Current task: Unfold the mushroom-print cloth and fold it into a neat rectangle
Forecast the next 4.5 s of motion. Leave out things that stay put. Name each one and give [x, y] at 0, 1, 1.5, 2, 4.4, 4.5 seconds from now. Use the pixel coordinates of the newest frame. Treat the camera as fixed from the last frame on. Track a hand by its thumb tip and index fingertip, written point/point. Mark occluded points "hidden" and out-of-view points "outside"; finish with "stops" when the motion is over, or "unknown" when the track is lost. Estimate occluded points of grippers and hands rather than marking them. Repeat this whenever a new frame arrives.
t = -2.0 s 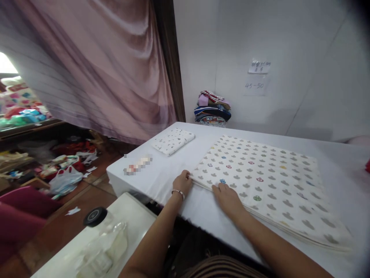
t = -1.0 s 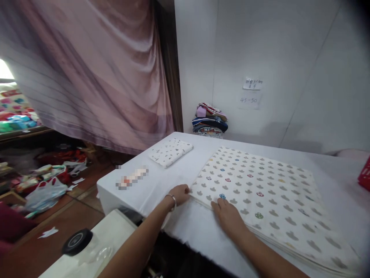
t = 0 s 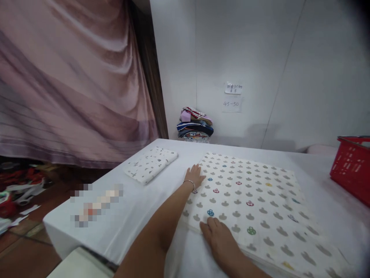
white mushroom-print cloth: [247, 196] [246, 196] [247, 196] [236, 193] [235, 195] [238, 198]
left hand: [204, 176]/[200, 168] [201, 173]/[201, 171] [187, 222]/[192, 218] [190, 220]/[192, 215] outside outside
right hand: [209, 234]/[200, 226] [208, 233]/[201, 225] [207, 228]/[202, 221] [315, 273]/[301, 257] [339, 272]/outside [347, 273]/outside

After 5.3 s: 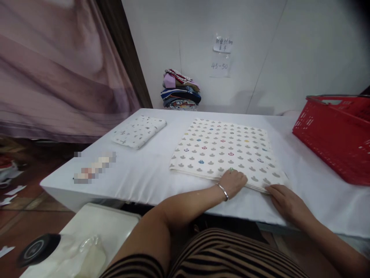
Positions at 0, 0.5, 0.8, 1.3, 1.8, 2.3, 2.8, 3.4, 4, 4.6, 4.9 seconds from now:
white mushroom-print cloth: [228, 150] [226, 148] [226, 148] [225, 148] [225, 149] [225, 149] [224, 150] [218, 148] stops
left hand: [241, 181]/[242, 181] [216, 177]/[220, 176] [215, 177]/[221, 174] [223, 178]/[225, 179] [230, 183]/[229, 185] [229, 183]/[230, 184] [228, 183]/[228, 184] [230, 182]/[232, 182] [234, 180]/[233, 180] stops
right hand: [272, 196]/[264, 190] [249, 186]/[243, 183] [247, 185]/[241, 180] [249, 181]/[245, 179] [246, 188]/[241, 185] [239, 186]/[236, 183] [249, 188]/[247, 189] [276, 192]/[270, 190] [277, 187]/[274, 185] [277, 181]/[272, 182] [272, 185]/[264, 183]

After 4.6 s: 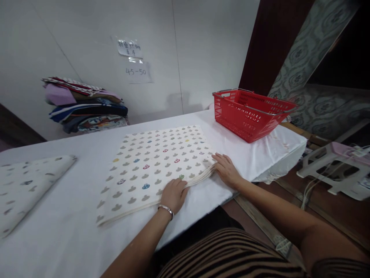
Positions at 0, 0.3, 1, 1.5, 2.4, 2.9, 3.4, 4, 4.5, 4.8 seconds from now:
white mushroom-print cloth: [160, 164] [160, 165] [161, 165] [161, 165] [160, 165] [159, 164] [160, 165] [167, 162] [173, 161] [173, 160]
left hand: [187, 187]/[187, 186] [187, 186]/[186, 185] [187, 187]/[186, 185] [188, 190]/[188, 187] [200, 185]/[202, 182] [197, 184]/[201, 180] [196, 188]/[203, 182] [200, 190]/[202, 186] [200, 190]/[200, 187] [172, 200]/[174, 197]
right hand: [217, 168]/[215, 170] [216, 173]/[210, 174] [213, 177]/[211, 178] [216, 179]/[214, 182] [214, 179]/[213, 179] [225, 172]/[218, 167] [223, 173]/[216, 173] [208, 192]/[201, 181] [208, 188]/[202, 186] [211, 185]/[203, 185]

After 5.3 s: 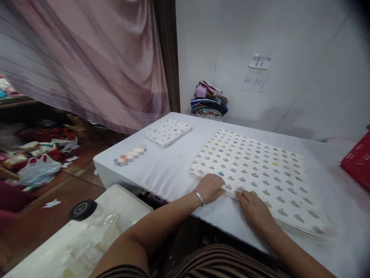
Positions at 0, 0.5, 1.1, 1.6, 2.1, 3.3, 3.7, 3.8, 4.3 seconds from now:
white mushroom-print cloth: [256, 168] [257, 169] [257, 168] [256, 168] [255, 167] [249, 169] [253, 164] [254, 164] [255, 168]
left hand: [223, 191]/[224, 187] [191, 174]/[191, 169] [184, 173]/[189, 170] [197, 161]/[192, 159] [199, 160]/[195, 156] [221, 142]/[215, 137] [216, 140]/[213, 136] [211, 143]/[208, 138] [187, 174]/[190, 170]

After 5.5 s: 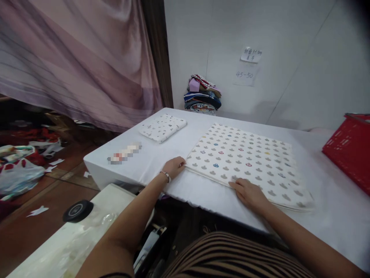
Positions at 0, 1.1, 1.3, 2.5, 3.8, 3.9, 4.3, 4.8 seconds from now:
white mushroom-print cloth: [249, 158] [250, 159] [251, 158] [244, 156] [235, 154] stops
left hand: [183, 166]/[185, 166] [185, 164]/[186, 163] [186, 163]/[187, 162] [192, 170]/[201, 171] unknown
right hand: [238, 189]/[230, 185] [238, 190]/[230, 185] [238, 190]/[230, 185] [233, 185]/[230, 186] [291, 207]/[280, 198] [289, 206]/[278, 198] [284, 204]/[276, 200] [285, 205]/[277, 202]

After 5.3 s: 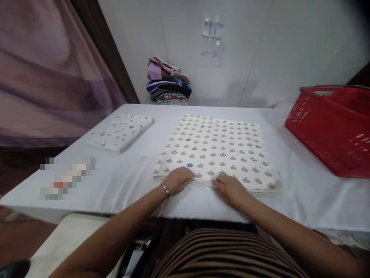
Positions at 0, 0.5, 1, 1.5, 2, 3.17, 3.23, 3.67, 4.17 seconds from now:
white mushroom-print cloth: [219, 149] [219, 151] [219, 151] [219, 152] [219, 151] [220, 152] [218, 152] [209, 154] [208, 152]
left hand: [192, 179]/[196, 178] [192, 182]/[193, 184] [196, 183]/[198, 184] [192, 184]/[196, 185] [193, 182]/[196, 180] [153, 176]/[160, 174] [152, 175]/[159, 173] [161, 177]/[171, 168] unknown
right hand: [217, 189]/[213, 186] [208, 182]/[207, 183] [208, 181]/[207, 180] [207, 189]/[203, 182] [210, 186]/[204, 182] [208, 190]/[201, 187] [206, 190]/[201, 188] [205, 190]/[202, 186] [237, 171]/[228, 166]

